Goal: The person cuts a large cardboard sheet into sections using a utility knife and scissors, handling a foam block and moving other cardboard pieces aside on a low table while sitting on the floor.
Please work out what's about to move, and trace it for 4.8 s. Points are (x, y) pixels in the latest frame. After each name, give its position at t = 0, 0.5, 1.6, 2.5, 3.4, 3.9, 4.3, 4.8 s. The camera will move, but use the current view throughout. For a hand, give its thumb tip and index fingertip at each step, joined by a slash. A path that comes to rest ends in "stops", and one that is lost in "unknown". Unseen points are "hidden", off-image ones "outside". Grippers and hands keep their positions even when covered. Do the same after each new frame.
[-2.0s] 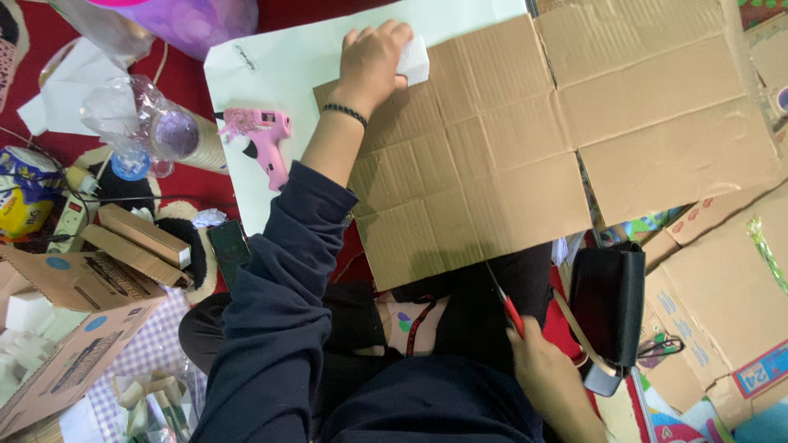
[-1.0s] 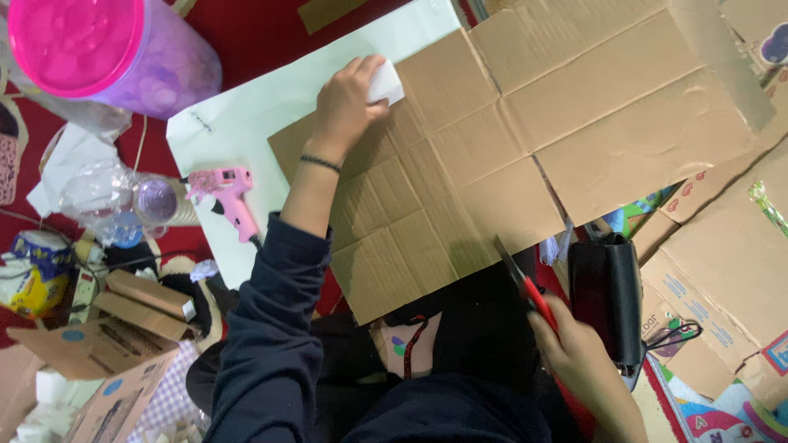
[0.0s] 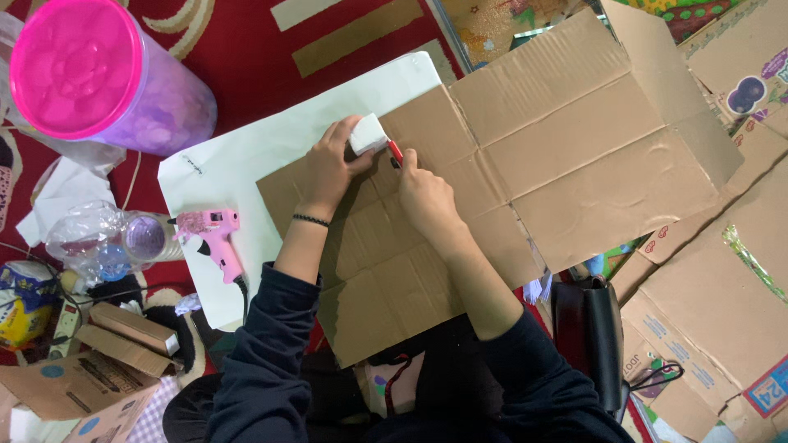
white foam block: (367, 134) (373, 133) (375, 131) (375, 130) (267, 131) stops
red utility knife: (394, 150) (409, 176) (441, 248) (484, 318) (490, 371) (433, 334) (370, 303) (421, 149)
left hand: (375, 156)/(362, 123) (377, 154)/(367, 122) (375, 152)/(367, 120) (374, 151)/(366, 117) (272, 148)/(226, 114) (242, 279)/(212, 260) (210, 329)/(208, 331) (261, 328)/(279, 342)
right hand: (400, 183)/(408, 174) (417, 208)/(428, 203) (447, 277)/(462, 278) (485, 351)/(500, 341) (503, 378)/(478, 357) (445, 320)/(425, 356) (372, 317)/(385, 310) (431, 170)/(455, 142)

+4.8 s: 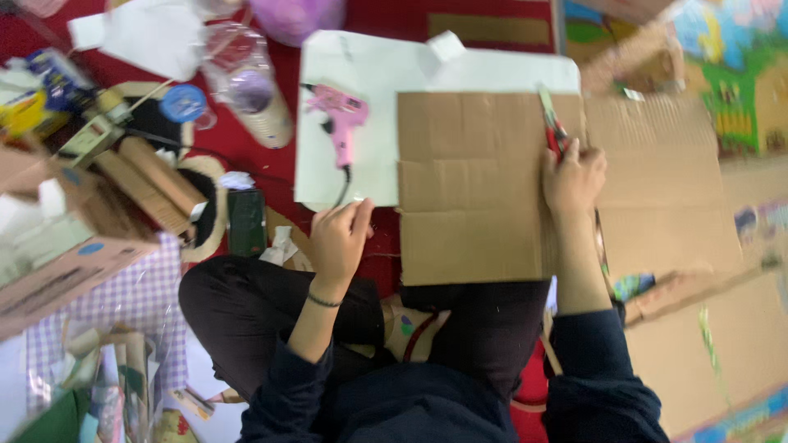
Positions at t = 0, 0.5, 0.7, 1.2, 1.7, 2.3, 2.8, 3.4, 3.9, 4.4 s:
large flattened cardboard sheet: (566, 187) (566, 187) (551, 189) (556, 187) (560, 195) (549, 196) (553, 192) (574, 157) (559, 162) (566, 148)
red utility knife: (554, 129) (571, 153) (571, 153) (571, 153) (571, 153) (571, 153) (571, 153) (571, 153) hidden hidden
small corrugated cardboard piece: hidden hidden hidden hidden (513, 289) (581, 334) (546, 359) stops
left hand: (374, 210)/(372, 232) (401, 218)/(396, 228) (411, 219)/(404, 221) (399, 209)/(396, 216) (409, 207)/(403, 217) (413, 200)/(406, 212) (408, 208)/(403, 219) (423, 174)/(418, 187) (417, 225)/(399, 202) (218, 300)/(230, 294)
right hand: (547, 152)/(577, 138) (548, 352)/(549, 324) (514, 353)/(514, 334) (564, 418)/(548, 396) (514, 306)/(526, 294) (594, 329)/(629, 324) (674, 301)/(656, 288) (715, 238)/(759, 264) (563, 145)/(561, 154) (549, 189)/(561, 195)

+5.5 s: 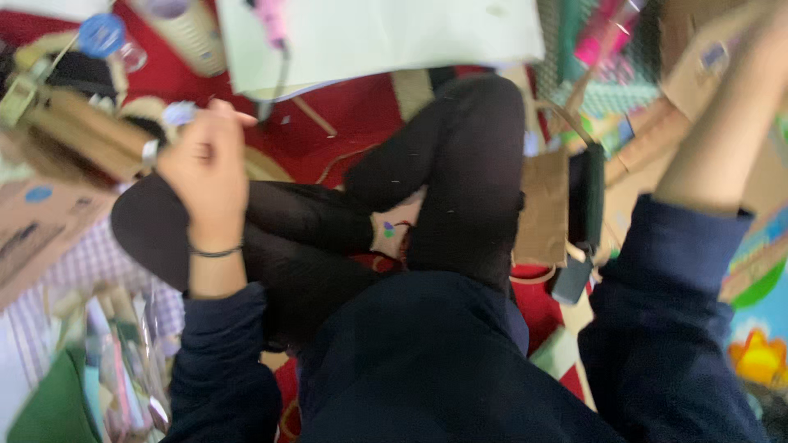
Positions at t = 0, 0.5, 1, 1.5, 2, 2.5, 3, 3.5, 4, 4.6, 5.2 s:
large flattened cardboard sheet: (733, 55) (516, 19) (512, 48) (513, 51) (509, 54) (506, 56) (504, 57) (509, 56) (509, 52) (515, 35) (515, 35)
pink-handled scissors: hidden hidden hidden hidden (521, 225) (494, 168) stops
left hand: (227, 106)/(255, 124) outside/(365, 16) (344, 111)/(335, 105) (450, 145)/(452, 144) (469, 136)/(474, 143) (474, 143)/(476, 150) (473, 145)/(473, 151) (475, 143)/(475, 149) (476, 140)/(476, 147) outside outside
right hand: (758, 85)/outside (459, 104)/(483, 55) (605, 110)/(610, 117) (587, 114)/(583, 146) (519, 238)/(499, 237) (489, 184)/(476, 176) (490, 183)/(478, 178) (490, 180)/(474, 181) (490, 188)/(480, 182) (487, 188)/(474, 189) (492, 183)/(478, 183)

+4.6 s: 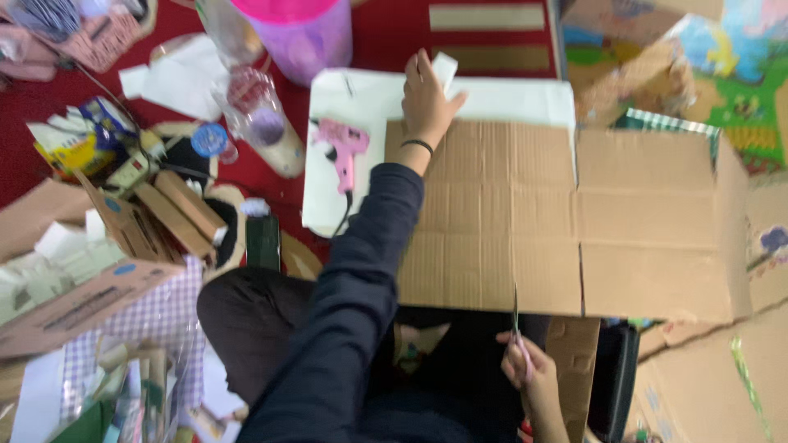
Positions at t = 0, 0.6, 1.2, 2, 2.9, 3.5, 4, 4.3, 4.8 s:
white foam block: (442, 70) (341, 137) (347, 140) (416, 125) stops
left hand: (480, 84)/(421, 28) (328, 166)/(337, 137) (347, 172)/(318, 139) (425, 108)/(411, 110) (506, 293)/(498, 324) (469, 333)/(470, 331) (409, 249)/(425, 245) (388, 246)/(405, 241) (374, 293)/(405, 277)
right hand: (510, 349)/(498, 342) (516, 344)/(502, 336) (514, 343)/(501, 337) (509, 350)/(496, 343) (512, 344)/(503, 338) (517, 352)/(506, 344) (526, 342)/(508, 341) stops

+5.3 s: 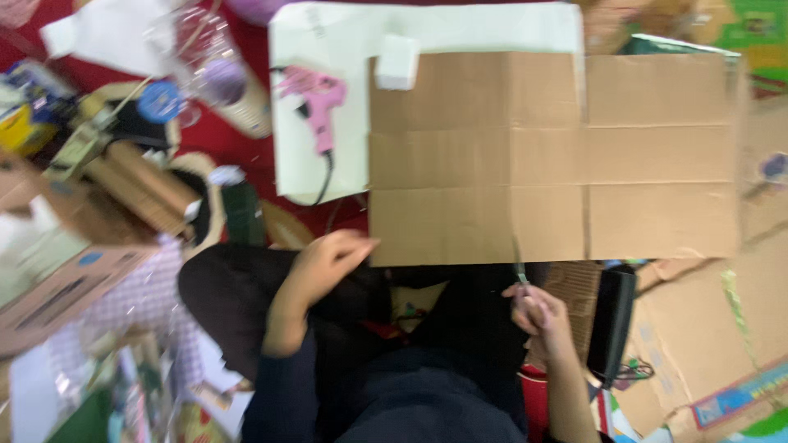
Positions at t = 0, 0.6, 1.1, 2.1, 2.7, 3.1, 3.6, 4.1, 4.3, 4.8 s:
large flattened cardboard sheet: (560, 156) (567, 160) (566, 160) (563, 169) (560, 169) (559, 170) stops
pink-handled scissors: (523, 285) (517, 290) (515, 292) (517, 288) (518, 290) (520, 291) (516, 284) (536, 280) (529, 266) (513, 294)
left hand: (371, 267)/(378, 256) (510, 253)/(511, 270) (510, 255)/(508, 276) (512, 268)/(507, 290) (512, 271)/(501, 294) (514, 275)/(498, 296) (486, 263)/(483, 274) (497, 268)/(498, 281) (492, 265)/(490, 284) (489, 265)/(486, 281)
right hand: (528, 301)/(507, 301) (509, 307)/(502, 300) (503, 306)/(501, 299) (503, 300)/(502, 296) (503, 303)/(503, 299) (501, 302)/(504, 304) (509, 296)/(496, 297) (534, 285)/(522, 310) (530, 269)/(522, 292) (496, 293)/(493, 296)

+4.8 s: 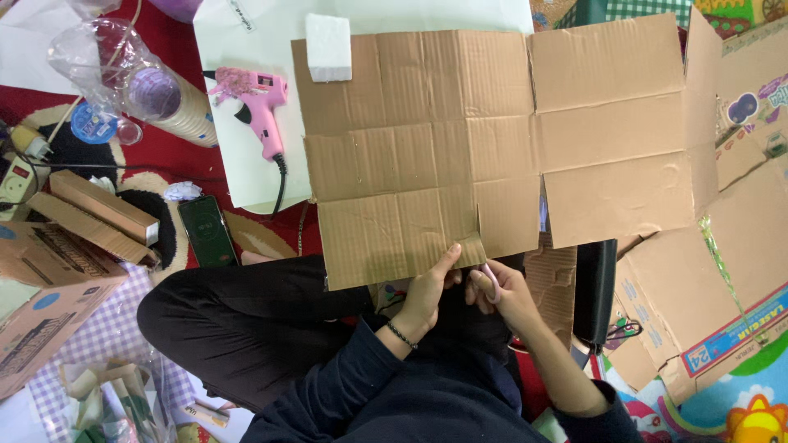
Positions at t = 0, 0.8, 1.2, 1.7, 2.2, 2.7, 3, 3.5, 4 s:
pink-handled scissors: (490, 276) (483, 276) (486, 270) (486, 271) (490, 263) (481, 249) (485, 272) stops
left hand: (461, 251)/(460, 268) (459, 254)/(463, 264) (458, 253)/(461, 253) (454, 256)/(457, 251) (414, 256)/(403, 250) (407, 254)/(405, 247) (408, 255)/(409, 250) (412, 263)/(412, 255) (409, 263)/(410, 251)
right hand: (473, 278)/(471, 281) (460, 277)/(464, 274) (460, 268)/(466, 258) (461, 268)/(470, 260) (478, 268)/(475, 286) (479, 260)/(455, 246) (464, 264)/(456, 255) (465, 272)/(471, 264) (465, 272)/(469, 253)

